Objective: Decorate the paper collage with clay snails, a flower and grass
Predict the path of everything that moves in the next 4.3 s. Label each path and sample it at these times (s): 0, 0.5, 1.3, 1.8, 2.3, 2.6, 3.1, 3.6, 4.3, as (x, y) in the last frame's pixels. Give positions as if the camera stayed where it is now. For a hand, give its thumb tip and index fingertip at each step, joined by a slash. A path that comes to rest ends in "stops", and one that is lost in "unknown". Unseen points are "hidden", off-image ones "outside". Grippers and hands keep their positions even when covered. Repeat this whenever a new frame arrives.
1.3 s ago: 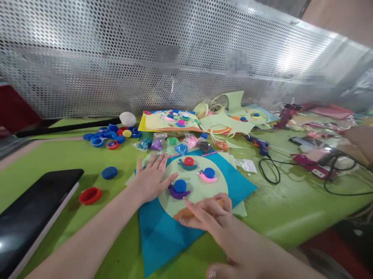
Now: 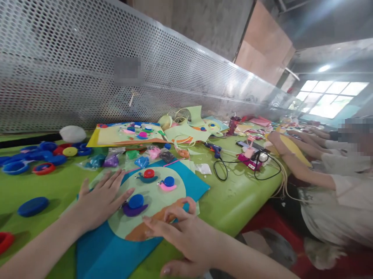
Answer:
left hand: (123, 191)/(127, 178) (131, 191)/(126, 172) unknown
right hand: outside/(146, 220) outside/(155, 206) outside/(155, 216) outside/(156, 207) outside/(151, 218) outside/(153, 220) outside/(153, 230) outside/(155, 231) outside/(152, 218)

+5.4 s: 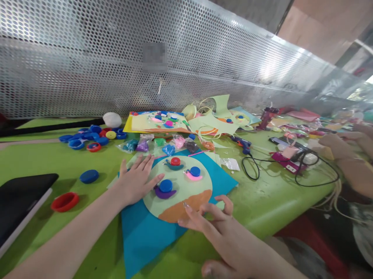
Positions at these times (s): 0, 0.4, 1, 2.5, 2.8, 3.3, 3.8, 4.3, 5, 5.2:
right hand: outside/(184, 209) (205, 277)/(187, 210) (215, 257)/(208, 192) (217, 259)/(205, 199) (219, 243)/(211, 195) (219, 269)/(204, 200) outside/(199, 205) (227, 256)/(213, 191) (227, 231)/(217, 183) (239, 240)/(221, 185)

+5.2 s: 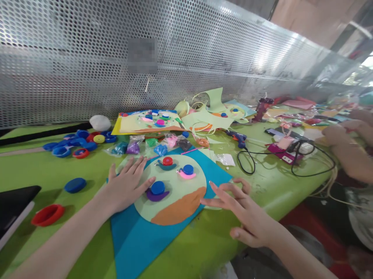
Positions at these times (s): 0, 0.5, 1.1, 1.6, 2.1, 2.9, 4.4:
right hand: (231, 242)/(212, 185) (229, 239)/(211, 186) (225, 247)/(207, 189) (229, 242)/(211, 183) (221, 244)/(203, 192) (223, 234)/(208, 183) (210, 251)/(202, 185)

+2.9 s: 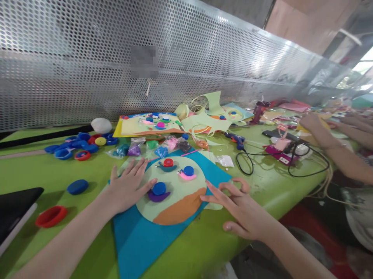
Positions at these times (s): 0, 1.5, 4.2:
right hand: (223, 232)/(208, 183) (211, 249)/(202, 185) (194, 224)/(175, 205)

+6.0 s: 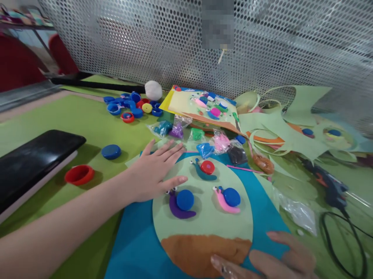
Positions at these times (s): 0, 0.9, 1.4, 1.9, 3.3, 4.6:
brown clay patch: hidden (205, 255) (209, 260) (205, 255) (202, 270) (198, 266)

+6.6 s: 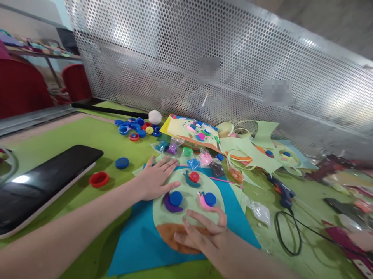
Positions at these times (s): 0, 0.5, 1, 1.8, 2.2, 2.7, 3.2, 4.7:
brown clay patch: (182, 236) (184, 237) (182, 238) (203, 241) (202, 238) (198, 238) (203, 239) (198, 237)
right hand: (201, 265)/(182, 224) (202, 275)/(183, 225) (196, 276)/(182, 220) (283, 276)/(234, 203) outside/(221, 213) outside/(215, 221) outside/(221, 219) outside/(205, 228)

